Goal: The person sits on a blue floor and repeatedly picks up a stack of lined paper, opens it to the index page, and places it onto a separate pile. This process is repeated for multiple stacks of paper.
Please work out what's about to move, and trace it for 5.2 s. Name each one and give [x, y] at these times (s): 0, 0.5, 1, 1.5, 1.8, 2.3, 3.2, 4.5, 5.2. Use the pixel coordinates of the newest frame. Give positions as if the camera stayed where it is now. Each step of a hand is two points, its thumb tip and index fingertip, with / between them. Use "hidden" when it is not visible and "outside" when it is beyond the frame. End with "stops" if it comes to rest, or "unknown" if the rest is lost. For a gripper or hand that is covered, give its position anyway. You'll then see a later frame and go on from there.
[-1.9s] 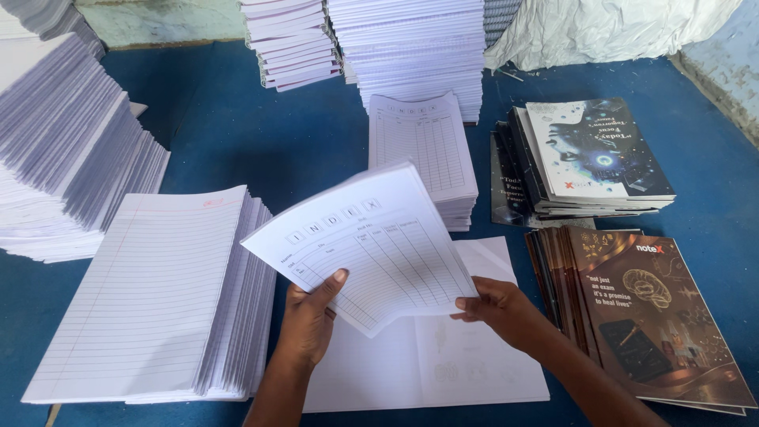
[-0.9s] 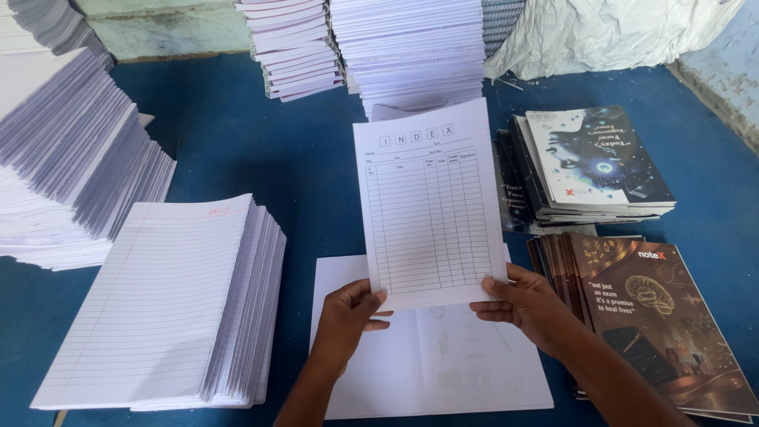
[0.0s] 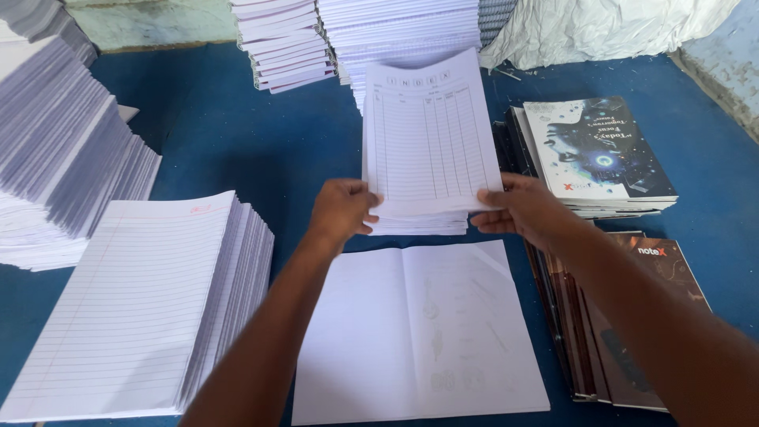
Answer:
paper booklet with index page: [431, 133] [424, 128] [420, 141] [415, 149] stops
left hand: [379, 196]/[376, 195] [377, 180]/[370, 180] [378, 184]/[371, 183] [374, 190]/[365, 185] [370, 193]/[365, 187] [369, 194]/[357, 181] [372, 194]/[358, 180] [366, 223]/[352, 224] [335, 322]/[333, 300]
right hand: [481, 191]/[476, 192] [463, 177]/[465, 179] [458, 185]/[461, 186] [452, 191]/[463, 189] [450, 192]/[471, 180] [452, 195]/[476, 175] [437, 273]/[450, 265] [437, 366]/[438, 323] [438, 368]/[439, 323]

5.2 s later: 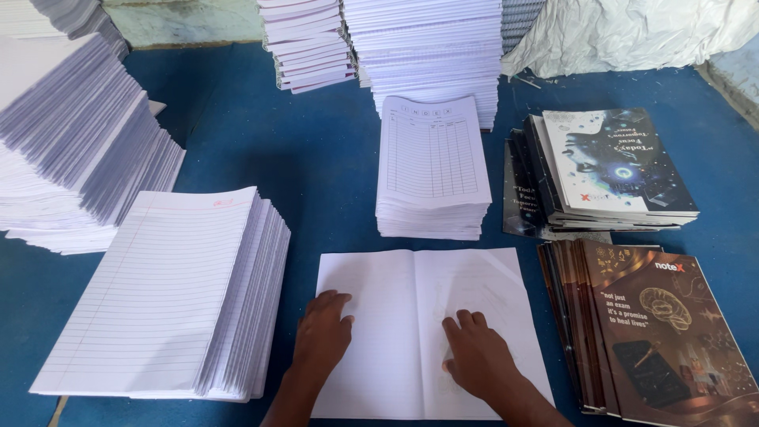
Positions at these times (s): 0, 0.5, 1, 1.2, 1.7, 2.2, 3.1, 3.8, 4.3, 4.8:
left hand: [348, 319]/[347, 297] [336, 294]/[328, 268] [335, 284]/[324, 256] [335, 285]/[322, 256] [335, 287]/[331, 261] [336, 290]/[305, 262] [334, 331]/[317, 312] [343, 333]/[335, 326] stops
right hand: [448, 369]/[449, 325] [449, 367]/[449, 322] [448, 369]/[449, 323] [449, 368]/[449, 322] [449, 369]/[449, 323] [451, 370]/[450, 322] [449, 369]/[449, 321] [448, 369]/[447, 321] [445, 361]/[447, 314] [388, 298]/[414, 266]

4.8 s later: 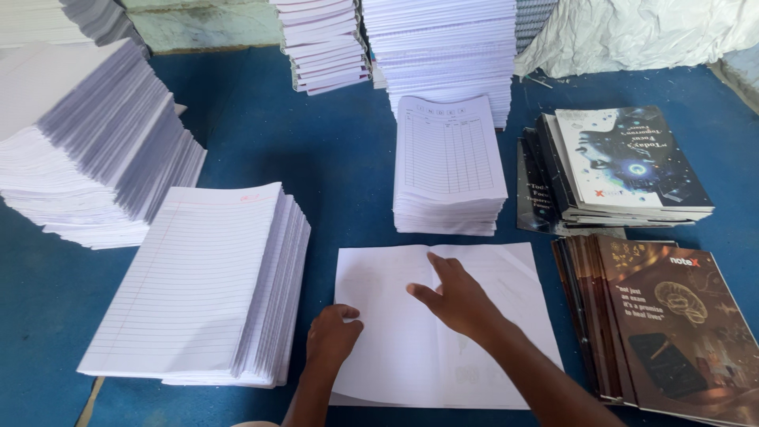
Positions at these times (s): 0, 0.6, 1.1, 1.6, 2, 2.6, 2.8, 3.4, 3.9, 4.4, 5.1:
folded index sheet: [438, 324] [442, 321] [447, 325] [445, 327] [446, 328] [445, 328] [447, 326] [455, 323] [453, 324] [469, 318] [441, 353]
bundle of lined paper: [187, 279] [187, 279] [187, 279] [184, 281] [188, 279] [188, 281] [188, 283] [233, 275] [242, 274] [272, 235] [415, 218]
left hand: [359, 323]/[354, 313] [361, 315]/[350, 306] [358, 318]/[342, 301] [359, 321]/[356, 317] [355, 314]/[357, 314] [356, 313]/[350, 309] [357, 312]/[349, 306] [359, 303]/[344, 291] [357, 307]/[343, 285] [350, 317]/[346, 295] [356, 312]/[354, 310]
right hand: [407, 287]/[431, 257] [290, 274]/[326, 234] [234, 305]/[271, 248] [231, 302]/[262, 271] [246, 288]/[260, 289] [244, 281]/[266, 294] [249, 283]/[265, 293] [285, 261]/[293, 261] [274, 268]/[282, 256] [308, 237]/[315, 224] [448, 223]/[454, 212]

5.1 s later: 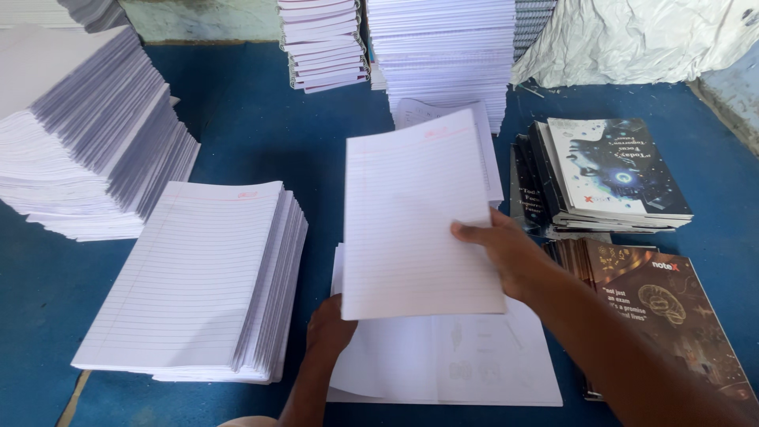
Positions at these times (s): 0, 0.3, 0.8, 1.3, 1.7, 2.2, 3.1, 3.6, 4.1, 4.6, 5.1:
folded index sheet: [436, 353] [410, 361] [386, 329] [385, 325] [385, 324] [383, 324] [385, 319] [399, 316] [427, 314] [471, 319] [492, 323]
bundle of lined paper: [420, 219] [460, 247] [502, 301] [513, 316] [502, 318] [496, 318] [496, 322] [495, 323] [503, 321] [523, 317] hidden
left hand: [353, 312]/[350, 309] [353, 313]/[352, 305] [346, 320]/[348, 309] [345, 320]/[345, 308] [346, 319]/[345, 307] [347, 318]/[347, 307] [364, 304]/[359, 304] [403, 302]/[403, 308] [366, 278]/[414, 293] [420, 301]/[454, 326] [460, 340]/[463, 339]
right hand: [452, 226]/[456, 215] [493, 253]/[498, 241] [534, 302]/[539, 291] [541, 315]/[541, 302] [529, 319]/[531, 304] [520, 320]/[525, 307] [519, 326]/[525, 314] [518, 325]/[524, 315] [517, 326]/[527, 317] [518, 325]/[520, 317] [515, 324]/[517, 322]

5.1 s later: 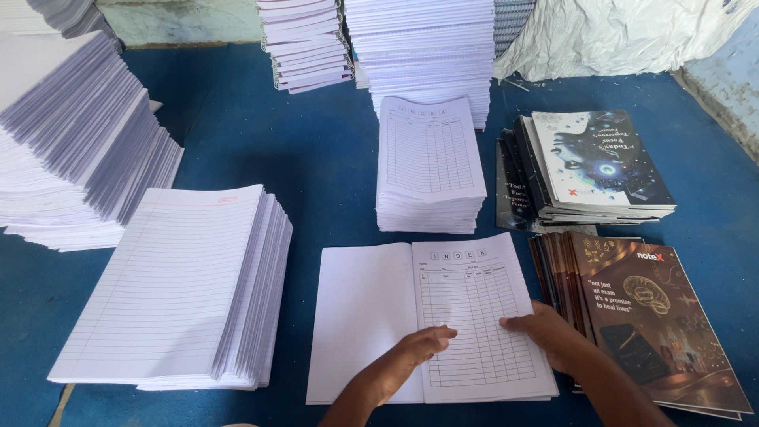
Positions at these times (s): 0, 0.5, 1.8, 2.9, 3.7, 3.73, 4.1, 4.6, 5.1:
folded index sheet: [479, 318] [481, 315] [465, 276] [472, 286] [452, 277] [449, 277] [426, 276] [393, 251] [397, 246]
left hand: [446, 336]/[450, 335] [403, 318]/[406, 312] [403, 295]/[410, 285] [412, 304]/[416, 291] [386, 290]/[394, 281] [386, 290]/[393, 281] [376, 285]/[383, 276] [353, 274]/[360, 262] [353, 260]/[361, 257]
right hand: [502, 318]/[505, 316] [504, 317]/[504, 309] [483, 306]/[479, 287] [473, 311]/[481, 286] [475, 309]/[484, 273] [476, 307]/[484, 276] [473, 302]/[472, 294] [463, 309]/[457, 304] [470, 295]/[457, 291]

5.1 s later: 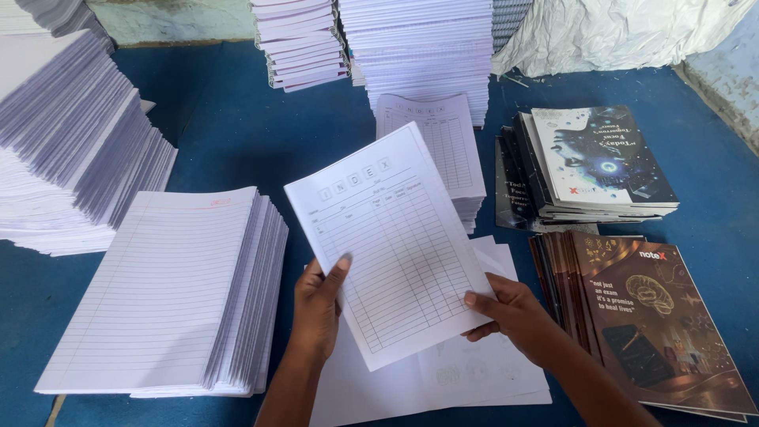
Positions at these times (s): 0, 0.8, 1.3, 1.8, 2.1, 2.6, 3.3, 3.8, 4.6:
folded index sheet: [394, 246] [444, 176] [446, 133] [436, 127] [433, 132] [429, 139] stops
left hand: [349, 260]/[357, 256] [385, 275]/[395, 273] [383, 280]/[390, 274] [380, 281]/[389, 271] [382, 280]/[389, 269] [382, 280]/[390, 270] [368, 280]/[375, 277] [361, 280]/[364, 280] [375, 302]/[372, 293]
right hand: [468, 294]/[455, 290] [497, 231]/[487, 228] [493, 175]/[486, 173] [480, 158]/[476, 157] [475, 160]/[471, 160] [464, 163]/[468, 161] [464, 176]/[484, 178] [477, 175]/[495, 176] [457, 316]/[463, 291]

